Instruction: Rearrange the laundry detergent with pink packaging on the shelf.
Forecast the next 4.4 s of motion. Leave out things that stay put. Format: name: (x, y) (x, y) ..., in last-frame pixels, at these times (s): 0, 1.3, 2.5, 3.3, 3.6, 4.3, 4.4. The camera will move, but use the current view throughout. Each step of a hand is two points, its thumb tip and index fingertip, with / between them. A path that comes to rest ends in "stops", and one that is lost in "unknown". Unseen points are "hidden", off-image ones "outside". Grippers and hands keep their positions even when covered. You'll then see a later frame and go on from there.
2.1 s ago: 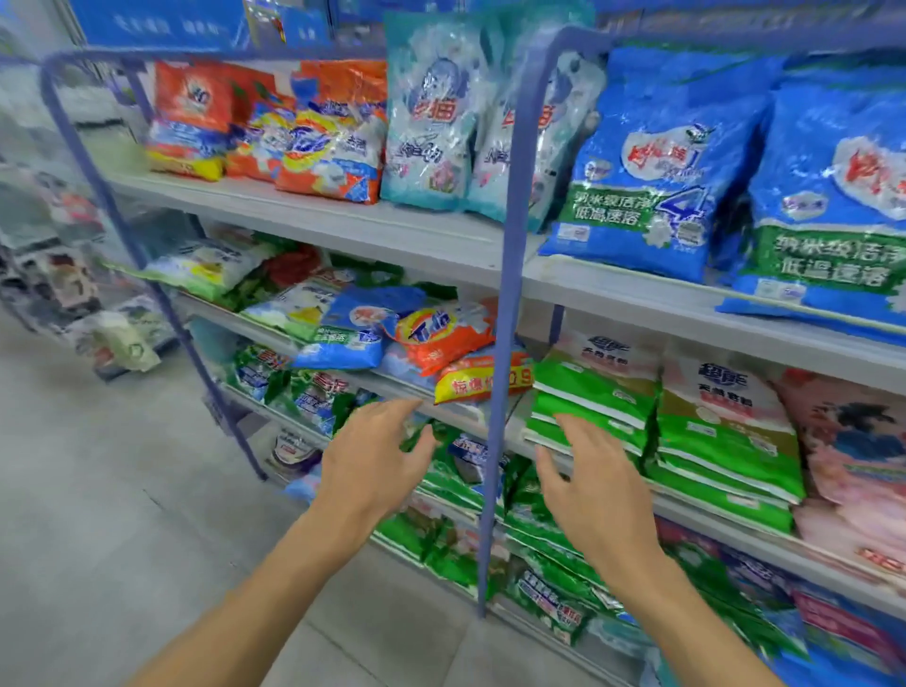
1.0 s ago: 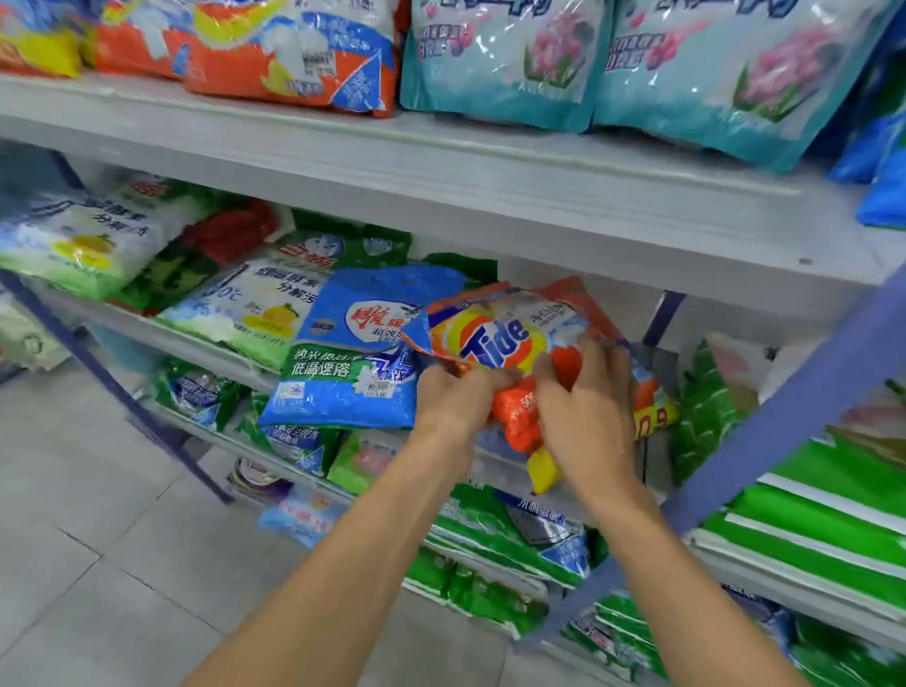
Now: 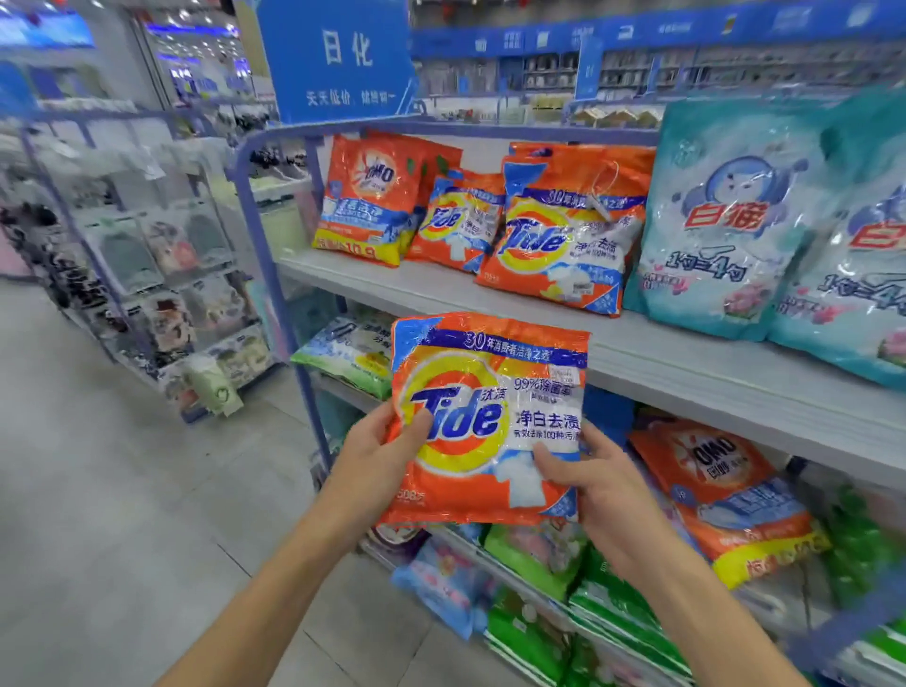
small orange Tide detergent bag: (486, 419) (442, 231) (436, 230) (445, 229) stops
left hand: (429, 414)/(440, 407) (406, 207)/(413, 211) (415, 263)/(415, 232) (407, 379)/(416, 351) (437, 439)/(449, 407) (688, 531)/(667, 518) (713, 528)/(689, 528)
right hand: (530, 464)/(528, 424) (461, 232)/(461, 223) (435, 261)/(466, 239) (478, 410)/(517, 385) (521, 470)/(565, 456) (763, 557)/(779, 557) (764, 544)/(778, 546)

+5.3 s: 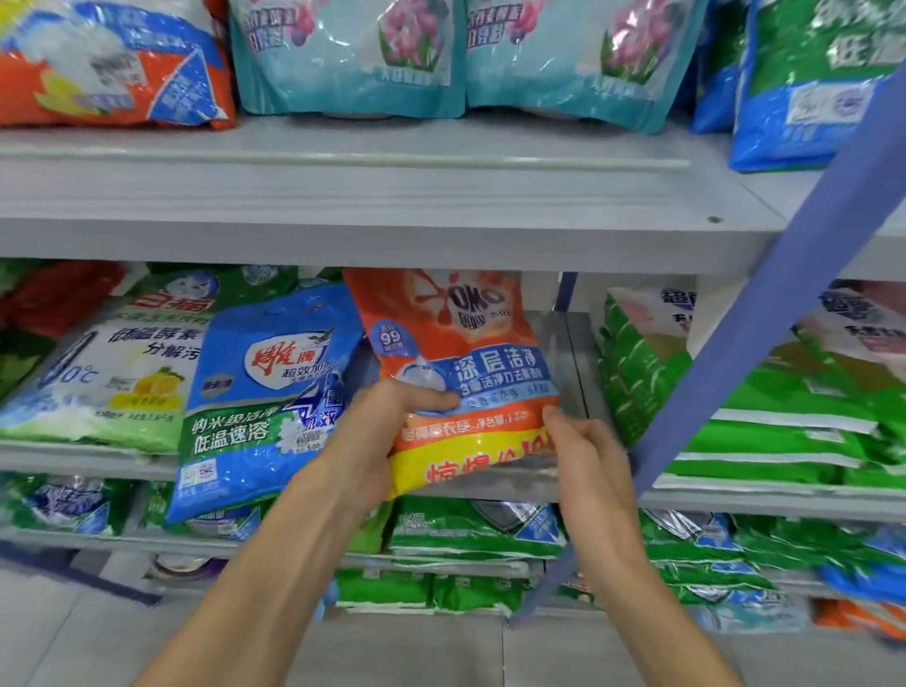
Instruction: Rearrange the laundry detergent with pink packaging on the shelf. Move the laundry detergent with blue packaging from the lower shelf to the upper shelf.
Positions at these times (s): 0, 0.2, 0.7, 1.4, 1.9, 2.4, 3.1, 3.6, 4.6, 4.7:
orange OMO detergent bag: (456, 371) (410, 374) (198, 444) outside outside outside outside outside outside outside
left hand: (467, 410)/(462, 398) (391, 439)/(401, 405) (4, 435)/(115, 450) unknown
right hand: (548, 400)/(546, 427) (487, 380)/(504, 391) (251, 580)/(284, 469) unknown

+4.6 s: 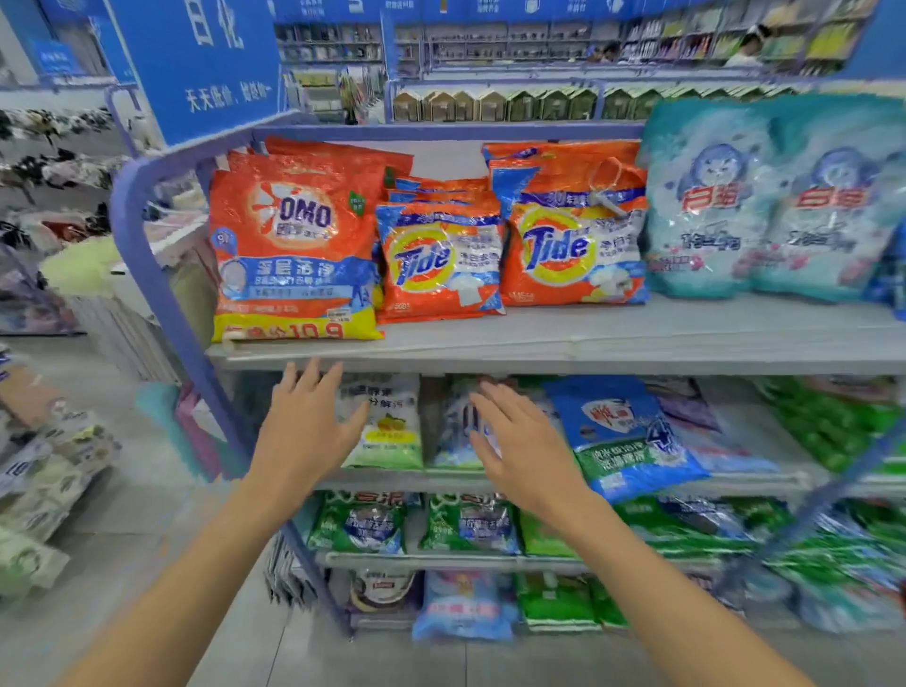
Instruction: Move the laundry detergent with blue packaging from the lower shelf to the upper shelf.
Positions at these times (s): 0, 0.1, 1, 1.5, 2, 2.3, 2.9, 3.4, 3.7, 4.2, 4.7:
blue Diao detergent bag: (620, 433) (620, 433) (620, 433) (614, 438) (659, 464) (719, 426) outside outside outside outside (905, 266)
left hand: (365, 401)/(334, 357) (423, 426)/(393, 381) (635, 461)/(596, 440) (620, 437)/(601, 453) (677, 472)/(640, 457) (751, 426)/(719, 429) outside outside outside outside outside
right hand: (473, 429)/(475, 387) (530, 452)/(536, 407) (684, 460)/(700, 445) (646, 466)/(651, 453) (746, 497)/(712, 476) (807, 447)/(789, 432) outside outside outside outside outside

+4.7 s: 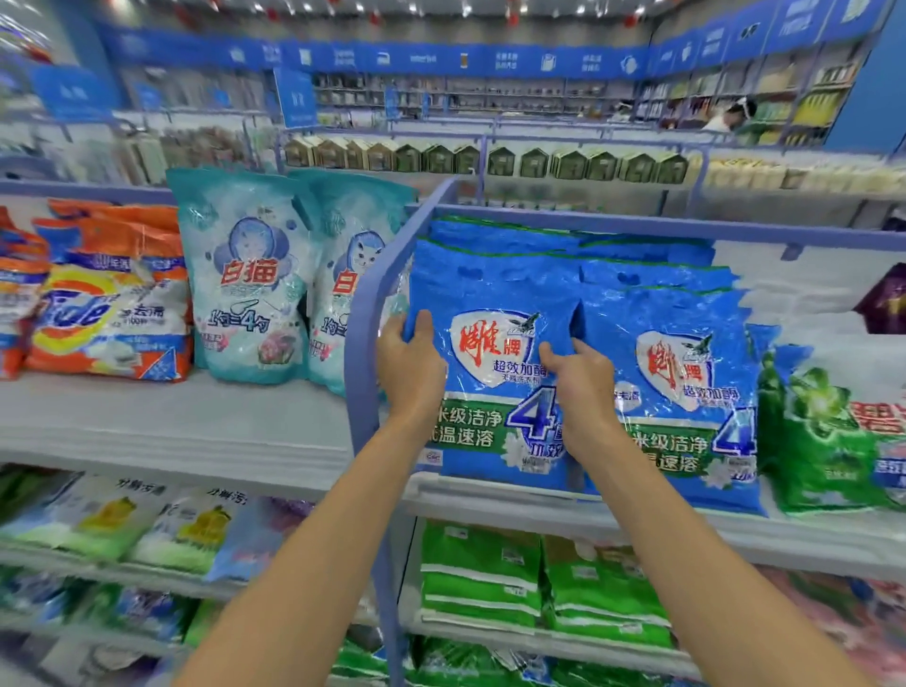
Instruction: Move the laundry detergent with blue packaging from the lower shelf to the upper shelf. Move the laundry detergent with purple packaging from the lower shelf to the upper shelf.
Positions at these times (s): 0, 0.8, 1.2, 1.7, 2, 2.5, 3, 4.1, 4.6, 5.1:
purple lavender detergent bag: (290, 516) (290, 516) (290, 516) (290, 516) (290, 516) (290, 516) (290, 516) (215, 591) outside outside
left hand: (420, 314)/(424, 340) (491, 451)/(446, 371) (501, 439)/(428, 358) (470, 539)/(438, 468) outside/(326, 613) (200, 638)/(191, 593) (260, 513)/(254, 514) (155, 641)/(185, 594) (186, 642)/(222, 636) outside
right hand: (541, 339)/(563, 333) (496, 460)/(556, 367) (501, 449)/(575, 378) (524, 555)/(558, 483) outside/(490, 611) (276, 646)/(316, 589) (302, 521)/(319, 520) (224, 577)/(241, 555) outside/(332, 633) outside

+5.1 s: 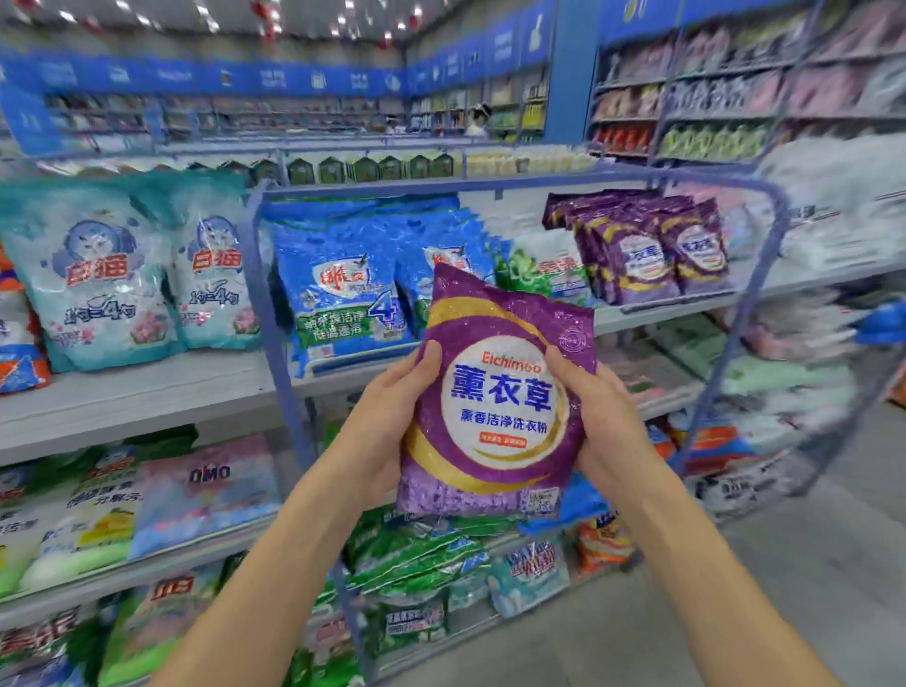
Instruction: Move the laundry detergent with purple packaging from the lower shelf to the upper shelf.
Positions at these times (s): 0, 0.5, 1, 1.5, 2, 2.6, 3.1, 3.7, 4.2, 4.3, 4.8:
purple lavender detergent bag: (495, 397) (634, 319) (678, 275) (666, 243) (642, 251) stops
left hand: (444, 347)/(465, 350) (592, 279)/(597, 275) (650, 245)/(652, 245) (663, 228)/(645, 232) (654, 292)/(631, 252) (652, 302)/(624, 279) (655, 290)/(628, 278) (663, 260)/(627, 238) (674, 272)/(660, 244) (692, 273)/(683, 249) (698, 285)/(681, 256)
right hand: (544, 354)/(532, 350) (676, 294)/(659, 296) (703, 283)/(689, 280) (682, 248)/(674, 242) (657, 256)/(653, 244) (663, 287)/(665, 265) (659, 277)/(664, 263) (685, 250)/(677, 259) (711, 263)/(713, 252) (713, 275)/(724, 254) (699, 278)/(715, 253)

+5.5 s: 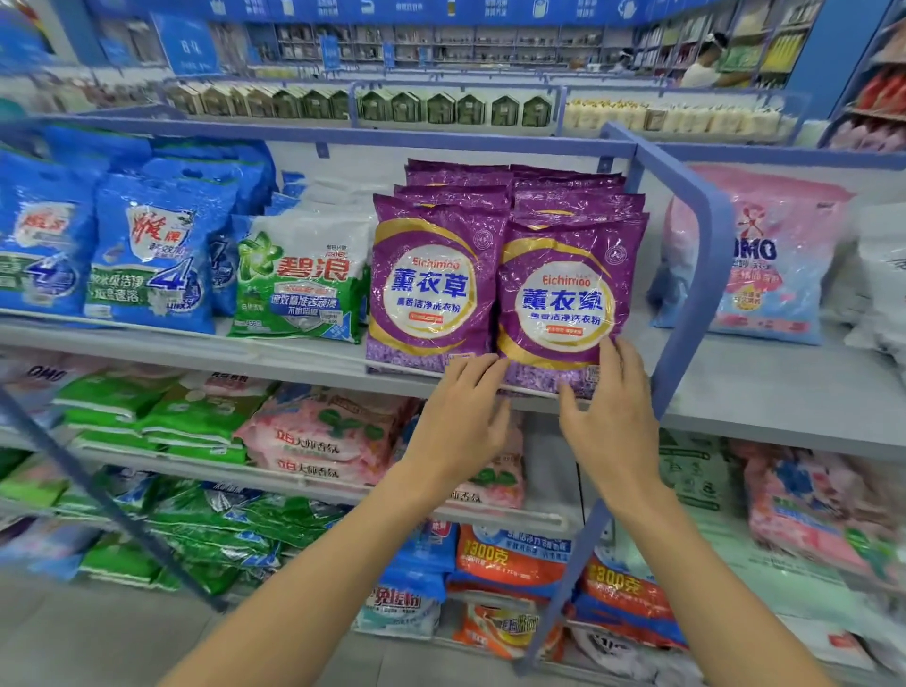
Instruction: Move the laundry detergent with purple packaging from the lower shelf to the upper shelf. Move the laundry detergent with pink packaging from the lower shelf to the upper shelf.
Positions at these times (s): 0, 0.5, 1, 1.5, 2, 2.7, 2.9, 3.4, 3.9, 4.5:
pink and blue OMO detergent bag: (35, 385) (35, 385) (35, 385) (35, 385) (35, 385) (38, 387) (43, 392) (11, 372) outside outside
left hand: (505, 405)/(502, 361) (228, 468)/(218, 429) outside outside outside outside outside outside outside outside
right hand: (565, 385)/(606, 339) (332, 451)/(358, 412) outside outside outside outside/(54, 414) (20, 399)/(49, 406) outside outside outside

